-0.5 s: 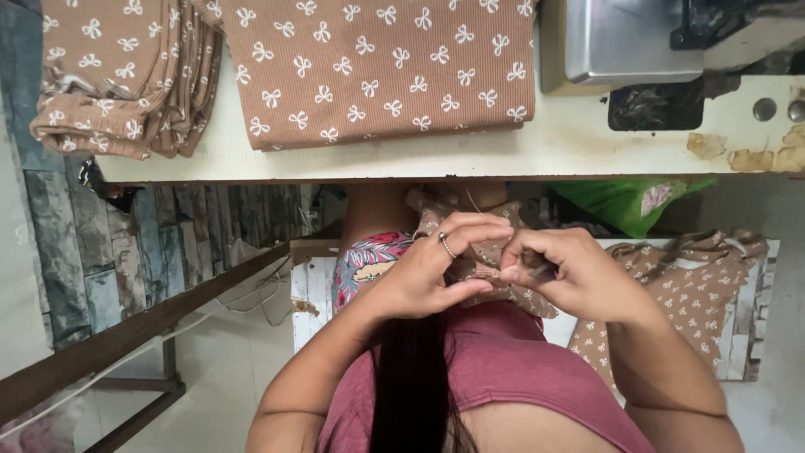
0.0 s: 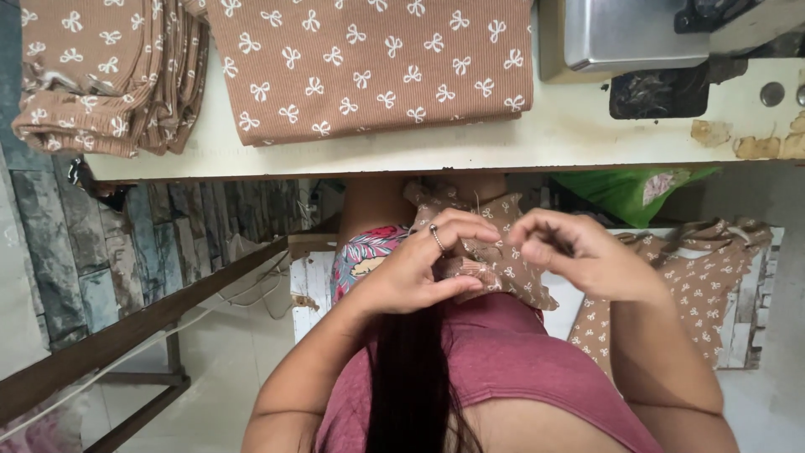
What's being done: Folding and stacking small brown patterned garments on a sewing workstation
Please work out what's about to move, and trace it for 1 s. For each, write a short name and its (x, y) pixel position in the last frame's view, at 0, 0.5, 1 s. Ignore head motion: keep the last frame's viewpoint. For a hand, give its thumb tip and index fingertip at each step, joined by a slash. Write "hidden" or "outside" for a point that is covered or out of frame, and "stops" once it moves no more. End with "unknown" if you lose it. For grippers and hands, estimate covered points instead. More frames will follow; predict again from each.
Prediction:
right hand: (517, 253)/(513, 254) (490, 258)/(493, 259) (502, 267)/(512, 239)

